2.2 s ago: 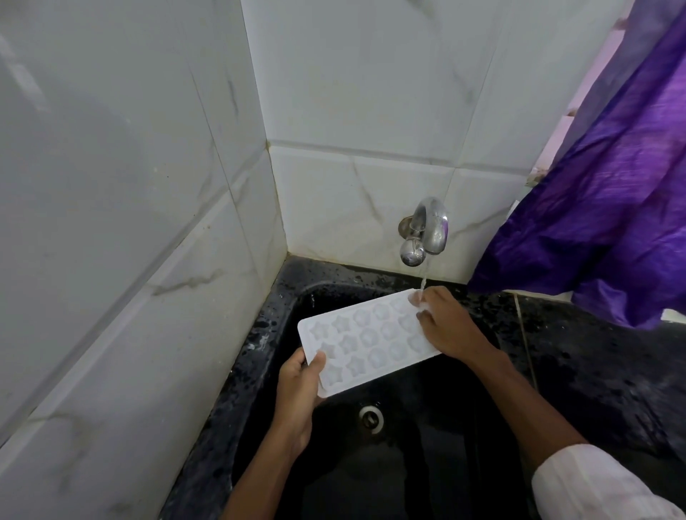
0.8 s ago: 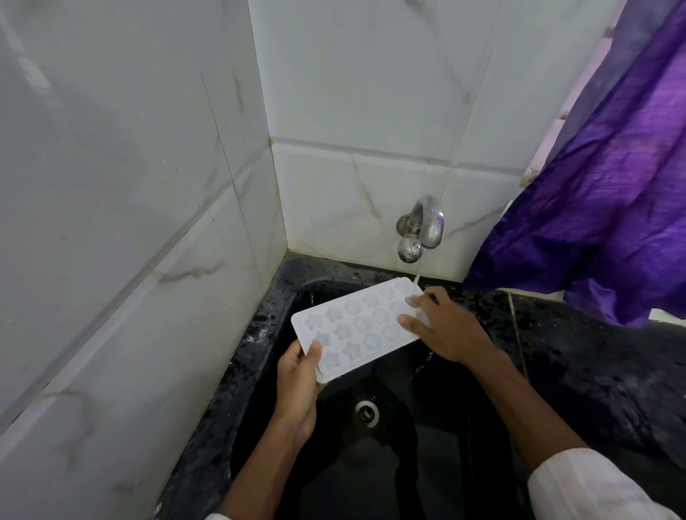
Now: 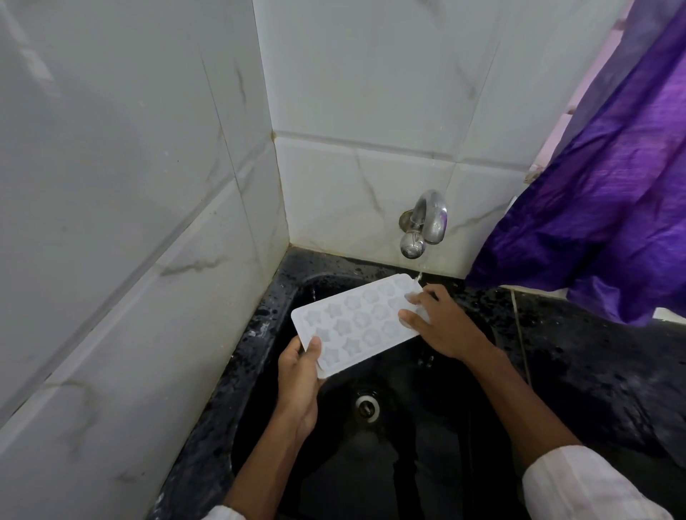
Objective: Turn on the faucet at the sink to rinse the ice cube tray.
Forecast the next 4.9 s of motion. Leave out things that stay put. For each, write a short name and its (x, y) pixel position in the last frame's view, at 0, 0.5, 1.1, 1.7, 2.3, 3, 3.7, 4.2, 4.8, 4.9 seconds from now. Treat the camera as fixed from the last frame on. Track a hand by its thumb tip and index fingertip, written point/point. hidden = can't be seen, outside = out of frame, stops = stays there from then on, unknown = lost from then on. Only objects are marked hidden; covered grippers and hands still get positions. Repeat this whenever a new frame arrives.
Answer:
white plastic ice cube tray: (363, 324) (359, 309) (357, 312) (359, 315) (346, 336) (363, 364) (379, 327) (384, 330) stops
left hand: (320, 338)/(328, 329) (315, 327)/(322, 317) (312, 327)/(319, 317) (310, 329)/(318, 320) (300, 335)/(304, 328) (327, 357)/(335, 353) (337, 341)/(346, 337) stops
right hand: (403, 312)/(407, 297) (406, 313)/(412, 294) (404, 321)/(409, 297) (404, 326)/(411, 301) (404, 361)/(418, 344) (421, 353)/(429, 351) (414, 312)/(411, 298) stops

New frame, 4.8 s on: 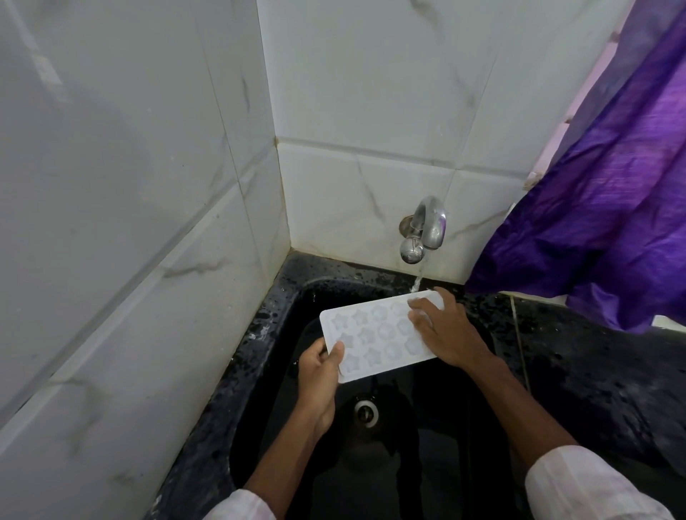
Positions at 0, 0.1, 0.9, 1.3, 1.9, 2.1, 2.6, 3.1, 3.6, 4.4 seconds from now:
white plastic ice cube tray: (385, 335) (385, 334) (376, 320) (377, 322) (376, 327) (367, 319) (373, 313) (376, 317) (373, 323) (365, 360)
left hand: (342, 344)/(350, 338) (341, 344)/(349, 338) (335, 332)/(341, 328) (335, 334)/(341, 329) (335, 338)/(340, 333) (333, 336)/(337, 332) (338, 331)/(339, 326) (339, 338)/(342, 329) (331, 343)/(334, 334) (335, 371)/(346, 369)
right hand: (414, 313)/(410, 303) (414, 313)/(412, 305) (403, 316)/(405, 305) (400, 319)/(406, 307) (398, 325)/(402, 309) (400, 329)/(411, 315) (404, 315)/(408, 304) (406, 316)/(412, 307) (406, 331)/(407, 318) (402, 370)/(430, 337)

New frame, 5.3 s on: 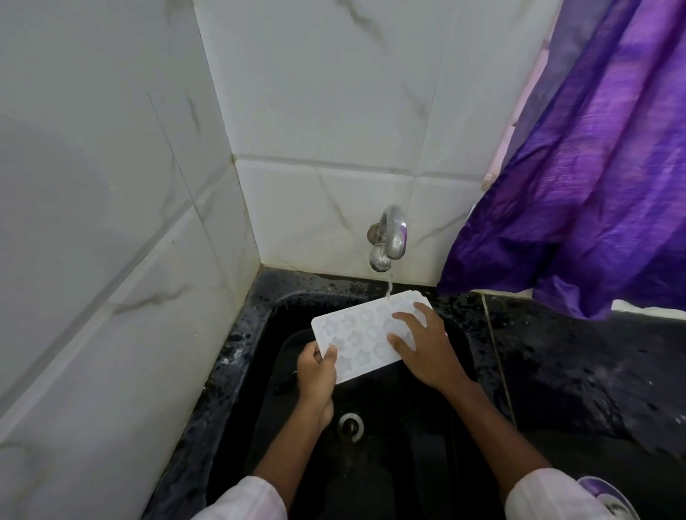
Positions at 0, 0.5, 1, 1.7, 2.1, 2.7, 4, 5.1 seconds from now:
white plastic ice cube tray: (377, 336) (382, 339) (380, 342) (369, 331) (372, 326) (372, 325) (366, 311) (349, 340)
left hand: (333, 347)/(336, 344) (332, 352)/(337, 347) (331, 354)/(336, 348) (327, 348)/(331, 343) (330, 340)/(334, 335) (330, 338)/(333, 334) (324, 328)/(323, 325) (311, 345)/(310, 346)
right hand: (389, 335)/(395, 314) (379, 323)/(383, 312) (378, 329)/(382, 314) (375, 325)/(386, 311) (376, 322)/(380, 314) (377, 322)/(382, 315) (371, 339)/(384, 313) (387, 364)/(389, 358)

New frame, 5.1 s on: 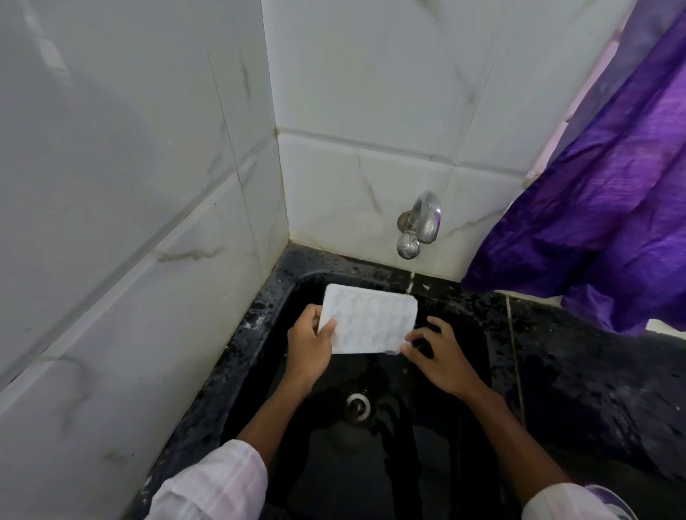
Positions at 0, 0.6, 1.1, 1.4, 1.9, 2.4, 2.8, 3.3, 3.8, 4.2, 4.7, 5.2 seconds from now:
white plastic ice cube tray: (368, 319) (344, 385) (358, 396) (369, 369) (390, 329) (376, 318) (372, 323) (370, 323) (372, 320) (376, 312) (374, 308) (369, 307)
left hand: (331, 319)/(330, 321) (318, 401)/(338, 393) (361, 350)/(373, 340) (364, 314)/(350, 278) (339, 345)/(346, 340) (323, 329)/(333, 325) (318, 328)/(330, 322) (316, 329)/(328, 323) (320, 324)/(331, 317) (324, 316)/(334, 312) (322, 313)/(332, 308) (316, 313)/(326, 308)
right hand: (403, 348)/(405, 343) (404, 363)/(407, 355) (391, 380)/(385, 350) (391, 354)/(387, 341) (407, 341)/(411, 333) (410, 312)/(414, 300) (408, 311)/(402, 300) (406, 311)/(400, 297) (407, 310)/(399, 298) (425, 300)/(422, 285) (415, 302)/(404, 306) (407, 301)/(397, 302)

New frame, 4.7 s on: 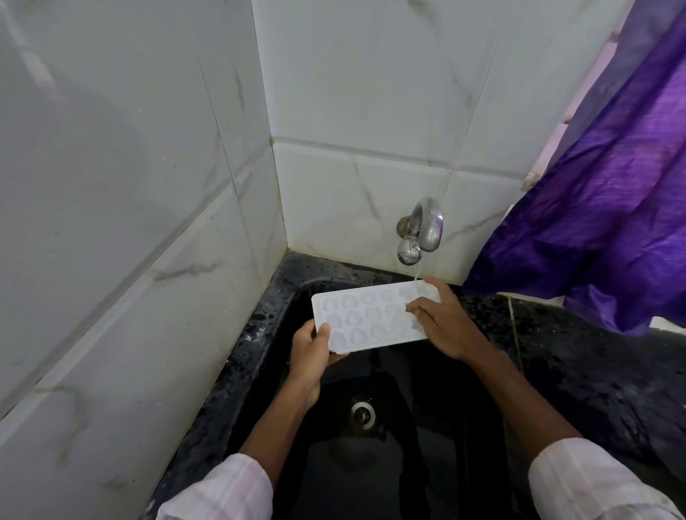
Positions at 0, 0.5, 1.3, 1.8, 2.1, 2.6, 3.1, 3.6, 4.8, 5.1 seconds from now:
white plastic ice cube tray: (377, 316) (372, 316) (364, 302) (369, 306) (367, 312) (362, 332) (350, 403) (392, 323) (400, 322) (398, 322)
left hand: (324, 324)/(334, 319) (319, 325)/(328, 319) (321, 323)/(326, 318) (322, 323)/(328, 316) (319, 328)/(326, 320) (324, 340)/(324, 337) (316, 413)/(347, 393) (349, 324)/(349, 316) (351, 331)/(350, 324) (349, 331)/(348, 323)
right hand: (419, 309)/(407, 313) (411, 309)/(400, 309) (422, 308)/(413, 296) (414, 319)/(403, 309) (404, 329)/(398, 317) (399, 357)/(425, 329) (401, 375)/(425, 348) (422, 339)/(436, 310) (415, 314)/(409, 298) (413, 312)/(406, 298)

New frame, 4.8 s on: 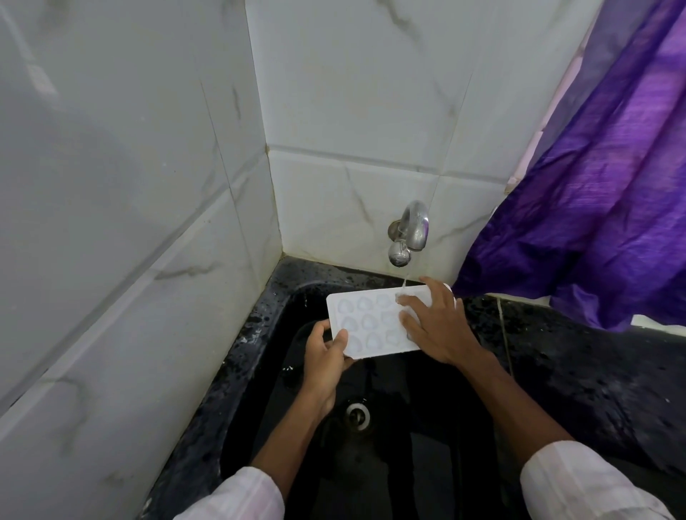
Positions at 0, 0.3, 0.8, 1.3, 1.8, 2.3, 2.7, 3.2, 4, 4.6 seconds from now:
white plastic ice cube tray: (391, 321) (389, 320) (380, 311) (381, 305) (384, 304) (386, 305) (380, 305) (382, 297) (376, 301) (362, 349)
left hand: (344, 329)/(343, 322) (341, 329)/(341, 322) (333, 320)/(335, 316) (336, 314)/(336, 309) (338, 312)/(336, 307) (340, 311)/(340, 305) (333, 311)/(333, 306) (336, 307)/(336, 302) (331, 311)/(331, 305) (311, 351)/(309, 339)
right hand: (406, 312)/(400, 298) (404, 311)/(397, 298) (400, 317)/(401, 306) (399, 306)/(395, 299) (397, 303)/(396, 299) (397, 306)/(399, 301) (393, 318)/(402, 298) (397, 318)/(397, 307) (388, 331)/(394, 317) (412, 360)/(416, 356)

